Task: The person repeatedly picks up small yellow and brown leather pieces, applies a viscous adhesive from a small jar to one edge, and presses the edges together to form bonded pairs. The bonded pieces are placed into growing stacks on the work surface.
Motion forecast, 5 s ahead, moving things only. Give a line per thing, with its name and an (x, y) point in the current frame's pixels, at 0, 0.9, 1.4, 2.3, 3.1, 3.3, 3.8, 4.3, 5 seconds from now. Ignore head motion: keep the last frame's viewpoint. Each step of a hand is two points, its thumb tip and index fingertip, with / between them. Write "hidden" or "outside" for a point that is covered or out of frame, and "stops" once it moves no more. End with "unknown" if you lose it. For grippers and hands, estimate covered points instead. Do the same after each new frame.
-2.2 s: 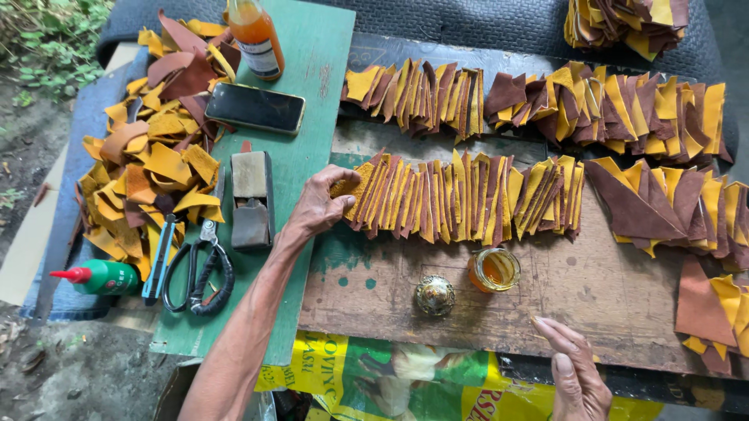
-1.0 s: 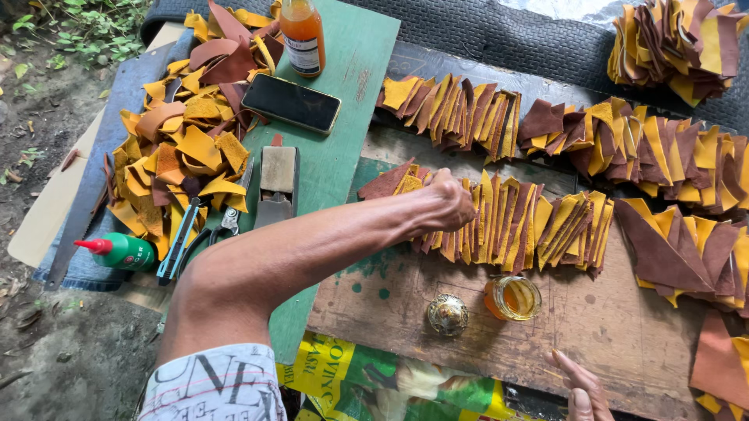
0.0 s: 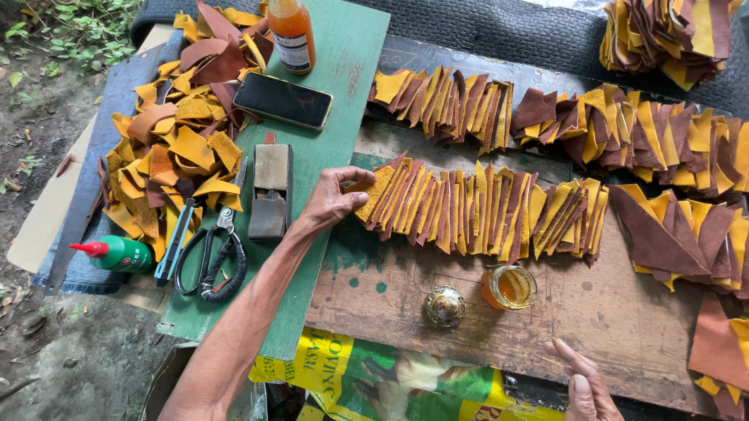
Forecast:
brown triangular leather piece: (652, 239) (652, 239) (664, 238) (456, 325) (422, 316) (431, 315) (443, 326) (470, 352) (470, 343)
left hand: (367, 197)/(375, 180) (363, 195)/(368, 173) (359, 208)/(362, 183) (452, 350)/(450, 317) (424, 344)/(425, 305) (432, 344)/(434, 308) (440, 354)/(450, 306) (459, 381)/(475, 324) (459, 371)/(472, 314)
right hand: (579, 376)/(565, 346) (690, 264)/(735, 222) (699, 264)/outside (466, 398)/(493, 330) (564, 322)/(531, 302) (562, 323)/(535, 311) (564, 313)/(536, 310) (500, 326)/(512, 290) (500, 343)/(514, 303)

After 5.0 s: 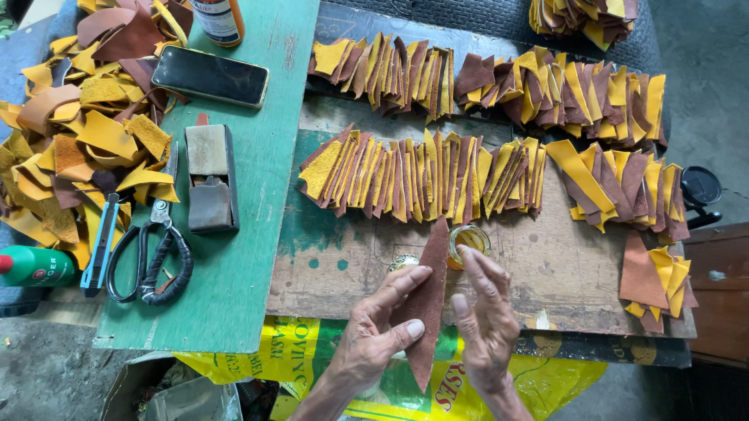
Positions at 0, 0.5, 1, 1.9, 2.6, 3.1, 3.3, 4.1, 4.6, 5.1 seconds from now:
brown triangular leather piece: (426, 304) (415, 289) (415, 285) (406, 249) (391, 239) (386, 238) (390, 238) (388, 242) (310, 160) (327, 162)
left hand: (419, 331)/(425, 276) (416, 314)/(416, 260) (418, 308)/(414, 253) (427, 305)/(401, 218) (417, 292)/(377, 207) (415, 290)/(370, 206) (416, 294)/(378, 210) (408, 287)/(383, 243) (298, 177)/(307, 146) (310, 178)/(321, 152)
right hand: (454, 298)/(463, 258) (439, 320)/(438, 283) (437, 332)/(437, 292) (448, 342)/(443, 288) (438, 349)/(434, 299) (446, 341)/(443, 284) (439, 339)/(430, 278) (436, 342)/(428, 293) (466, 338)/(467, 299) (478, 327)/(483, 293)

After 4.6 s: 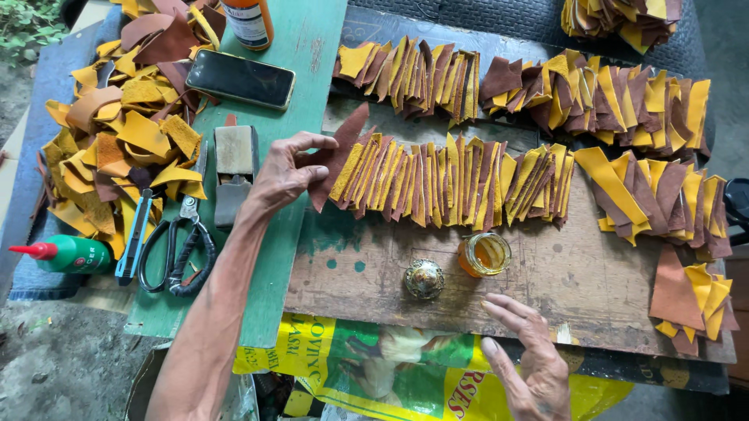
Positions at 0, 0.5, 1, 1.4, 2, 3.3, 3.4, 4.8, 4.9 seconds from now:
brown triangular leather piece: (337, 157) (354, 159) stops
long yellow leather strip: (611, 187) (611, 187) (611, 187) (611, 187) (611, 169) (421, 270) (422, 271) (458, 310) (457, 311)
left hand: (324, 172)/(335, 143) (336, 174)/(348, 149) (331, 172)/(339, 143) (334, 173)/(337, 145) (323, 183)/(325, 152) (420, 283)/(426, 253) (417, 283)/(428, 256) (454, 334)/(463, 264) (453, 334)/(463, 264)
right hand: (485, 344)/(489, 304) (499, 335)/(506, 300) (649, 207)/(670, 172) (626, 199)/(649, 150) (623, 194)/(647, 146) (528, 272)/(487, 242) (527, 272)/(487, 248) (481, 284)/(493, 243) (481, 282)/(492, 243)

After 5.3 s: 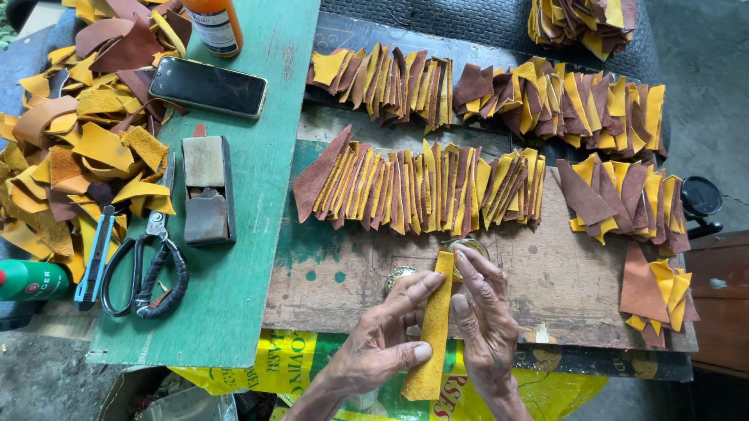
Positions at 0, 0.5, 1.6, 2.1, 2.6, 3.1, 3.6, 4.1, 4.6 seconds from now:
long yellow leather strip: (433, 326) (431, 318) (420, 287) (421, 273) (418, 269) (406, 260) (410, 263) (401, 261) (413, 273)
left hand: (429, 353)/(440, 280) (430, 343)/(435, 271) (421, 313)/(422, 266) (426, 320)/(426, 265) (425, 311)/(420, 255) (415, 299)/(405, 245) (417, 304)/(410, 248) (406, 301)/(399, 242) (411, 317)/(412, 254)
right hand: (456, 299)/(460, 260) (458, 316)/(454, 266) (480, 322)/(472, 297) (443, 325)/(444, 279) (443, 339)/(437, 296) (460, 341)/(441, 319) (434, 332)/(429, 287) (460, 333)/(438, 306) (478, 337)/(442, 301)

